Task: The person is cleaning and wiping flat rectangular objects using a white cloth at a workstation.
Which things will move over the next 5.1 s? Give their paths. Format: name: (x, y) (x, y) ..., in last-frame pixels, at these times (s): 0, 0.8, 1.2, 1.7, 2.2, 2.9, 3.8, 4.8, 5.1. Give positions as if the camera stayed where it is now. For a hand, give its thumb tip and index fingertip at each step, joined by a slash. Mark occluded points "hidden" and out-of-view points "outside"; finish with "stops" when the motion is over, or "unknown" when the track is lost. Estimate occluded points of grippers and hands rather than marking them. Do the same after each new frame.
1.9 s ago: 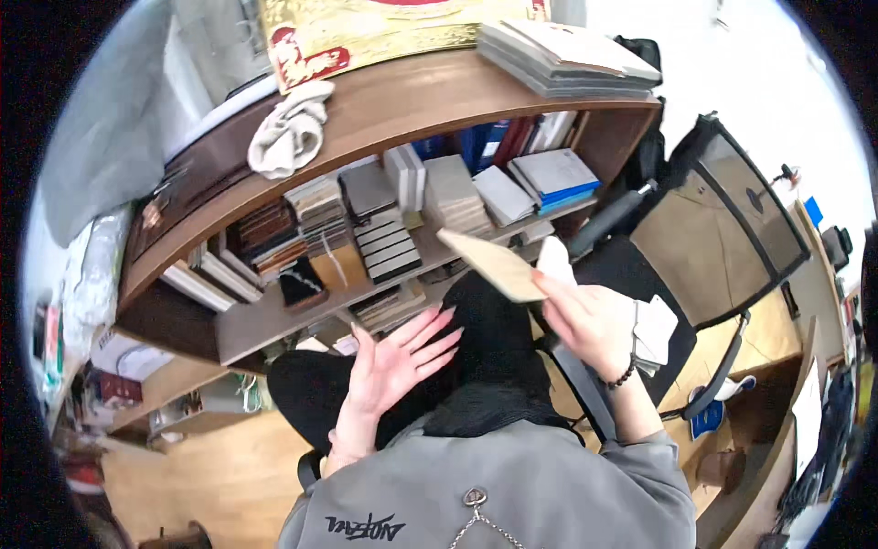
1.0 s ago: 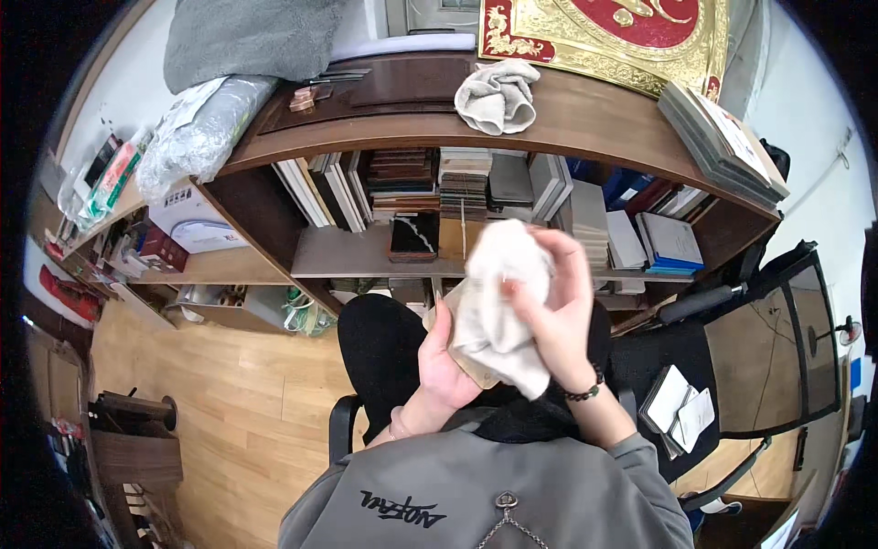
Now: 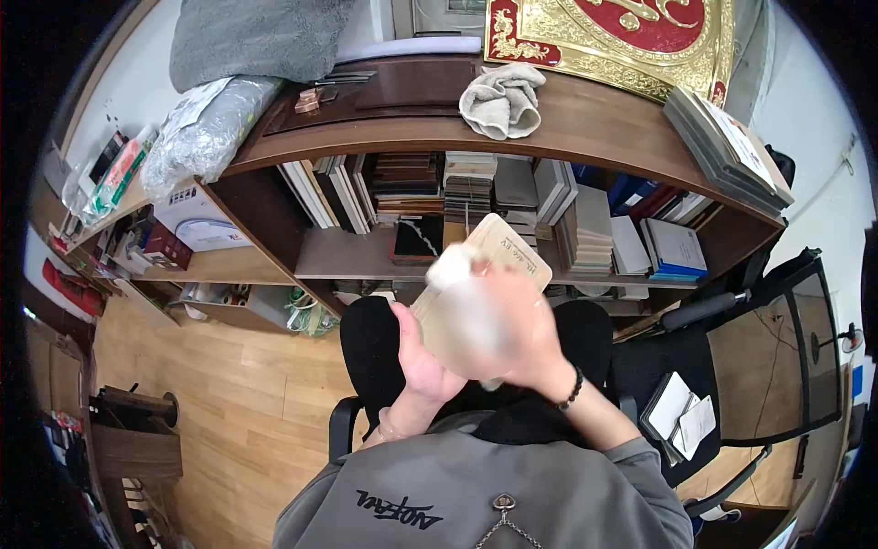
wood-grain sample board: (491, 268) (477, 294) (470, 308) (485, 275) (458, 267) (497, 262) (476, 303) (466, 308) (435, 272)
white cloth: (466, 309) (504, 259) (513, 256) (509, 357) (490, 348) (451, 308) (535, 239) (525, 243) (574, 247)
right hand: (472, 352)/(460, 299) (512, 293)/(512, 240) (500, 305)/(508, 245) (509, 318)/(497, 274) (490, 322)/(496, 272) (471, 350)/(458, 303) (542, 265)/(543, 225) (569, 280)/(555, 238) (579, 284)/(574, 235)

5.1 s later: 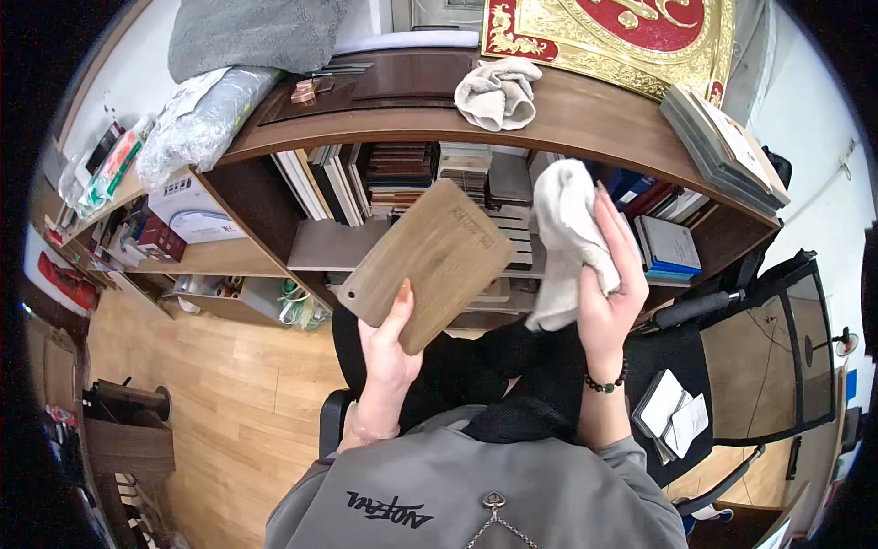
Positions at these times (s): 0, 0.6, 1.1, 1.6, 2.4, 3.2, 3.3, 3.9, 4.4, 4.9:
wood-grain sample board: (427, 265) (461, 256) (449, 266) (476, 235) (481, 347) (458, 341) (473, 313) (442, 281) (467, 287) (519, 189)
white cloth: (567, 240) (451, 328) (507, 232) (446, 278) (489, 309) (484, 277) (527, 244) (478, 315) (525, 388) (499, 252)
left hand: (400, 292)/(389, 264) (429, 293)/(463, 286) (372, 295)/(420, 260) (370, 323)/(413, 277) (494, 355)/(502, 314) (483, 328)/(484, 318) (482, 326)/(485, 318) (378, 278)/(427, 264) (401, 273)/(439, 268) (415, 308)/(439, 307)
right hand: (572, 278)/(566, 228) (468, 373)/(439, 372) (509, 293)/(498, 270) (464, 327)/(449, 300) (526, 317)/(503, 297) (525, 316)/(499, 284) (531, 314)/(512, 278) (505, 353)/(469, 352) (505, 333)/(488, 335) (519, 213)/(519, 220)

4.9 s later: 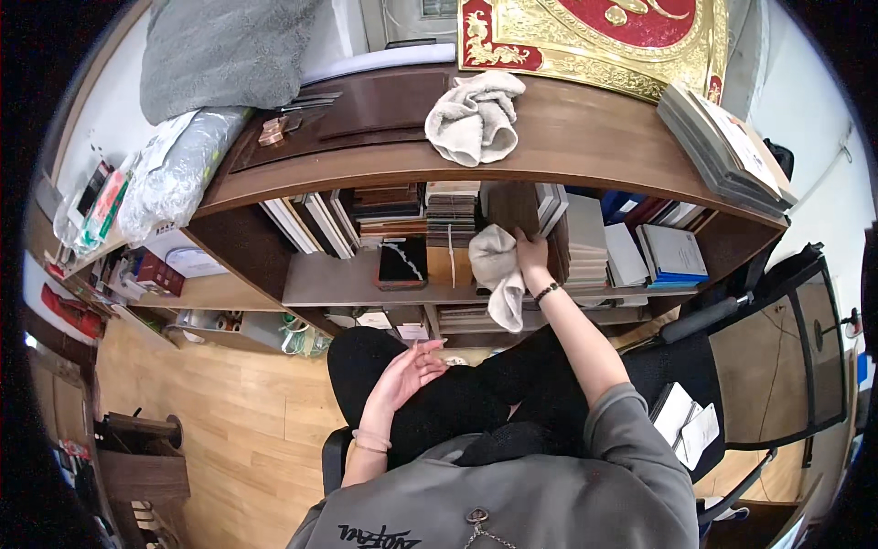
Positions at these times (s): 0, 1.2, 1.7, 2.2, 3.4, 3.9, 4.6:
white cloth: (498, 272) (555, 305) (649, 462) (649, 441) (665, 420) (664, 421) (647, 439)
left hand: (410, 342)/(436, 338) (410, 346)/(427, 334) outside unknown
right hand: (516, 230)/(517, 236) (559, 259)/(546, 264) (656, 428)/(669, 441) (659, 416)/(685, 441) (678, 423)/(669, 417) (674, 425)/(679, 414) (673, 432)/(669, 424)

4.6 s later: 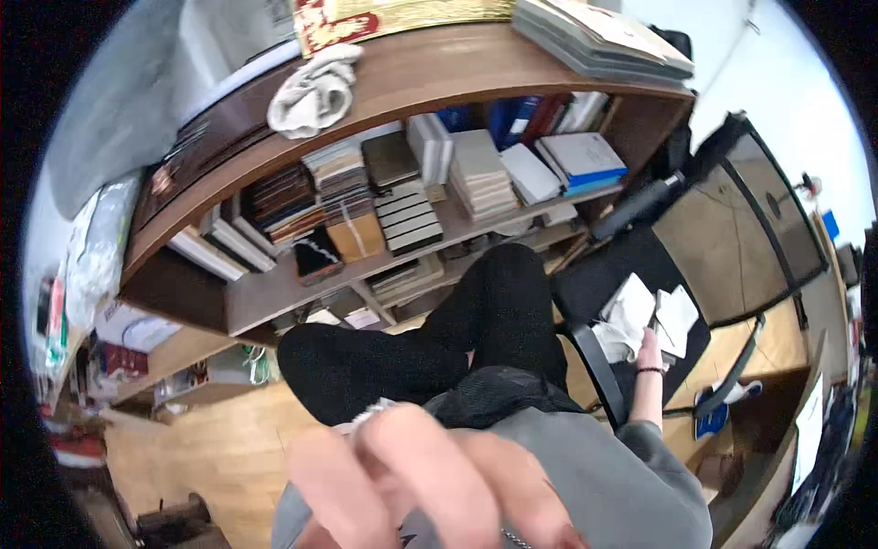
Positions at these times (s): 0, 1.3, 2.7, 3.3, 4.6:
white cloth: (617, 339) (593, 357) (617, 349) (611, 335) (621, 371)
riveted stack of metal sample plates: (630, 305) (626, 300) (633, 293) (614, 293) (573, 286)
left hand: outside (270, 363)/(341, 368) (273, 314)/(318, 342) (262, 338)/(310, 365) (432, 334)/(459, 283)
right hand: (641, 324)/(633, 317) (590, 321)/(603, 332) (635, 319)/(631, 330) (615, 302)/(614, 309) (598, 307)/(588, 256)

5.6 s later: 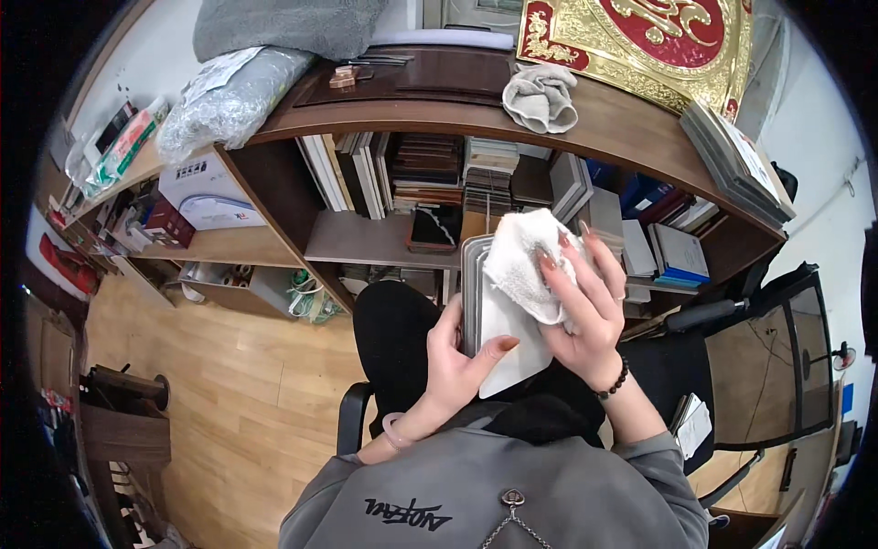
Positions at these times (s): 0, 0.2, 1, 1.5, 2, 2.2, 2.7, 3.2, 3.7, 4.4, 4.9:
white cloth: (528, 264) (528, 324) (557, 340) (542, 367) (560, 372) (576, 264) (550, 377) (509, 342) (668, 307) (504, 350) (498, 374)
riveted stack of metal sample plates: (502, 318) (501, 282) (520, 296) (487, 316) (497, 306) (519, 320) (505, 290) (462, 284) (484, 319) (461, 315) (480, 308)
left hand: (512, 337)/(489, 295) (507, 345)/(469, 289) (492, 293)/(528, 274) (450, 308)/(481, 294) (450, 295)/(481, 272) (465, 300)/(493, 285) (468, 294)/(463, 280) (425, 308)/(458, 272) (428, 308)/(472, 280) (443, 334)/(482, 297) (428, 323)/(475, 290)
right hand: (531, 332)/(523, 303) (513, 374)/(508, 358) (589, 380)/(582, 353) (578, 370)/(571, 354) (591, 308)/(554, 294) (616, 299)/(567, 276) (539, 360)/(544, 307) (523, 381)/(505, 347) (703, 299)/(689, 268) (509, 348)/(505, 293) (530, 335)/(505, 291)

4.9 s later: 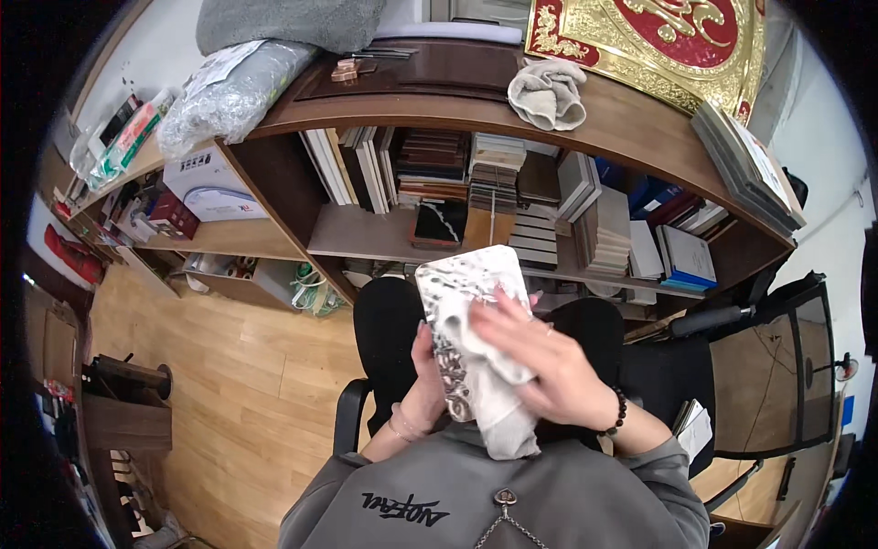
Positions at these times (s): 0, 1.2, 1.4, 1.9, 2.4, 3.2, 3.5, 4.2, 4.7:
white cloth: (491, 377) (641, 120) stops
crumpled light grey cloth: (547, 95) (449, 294) (441, 390) (465, 335) (588, 136) (571, 106) stops
riveted stack of metal sample plates: (473, 309) (468, 356) (460, 317) (482, 348) (464, 332) (556, 250) (564, 220) (389, 324) (397, 323)
left hand: (420, 325)/(469, 291) (394, 312)/(450, 277) (406, 314)/(461, 285) (419, 314)/(477, 292) (403, 301)/(493, 276) (543, 235)/(524, 231) (426, 258)/(401, 243) (385, 335)/(380, 325) (393, 335)/(386, 323)
right hand: (523, 338)/(496, 294) (509, 305)/(454, 249) (499, 400)/(433, 379) (515, 362)/(462, 338) (622, 114)/(593, 74) (562, 297)/(580, 263) (581, 242)/(567, 239) (538, 220)/(529, 216) (535, 193)/(529, 191)

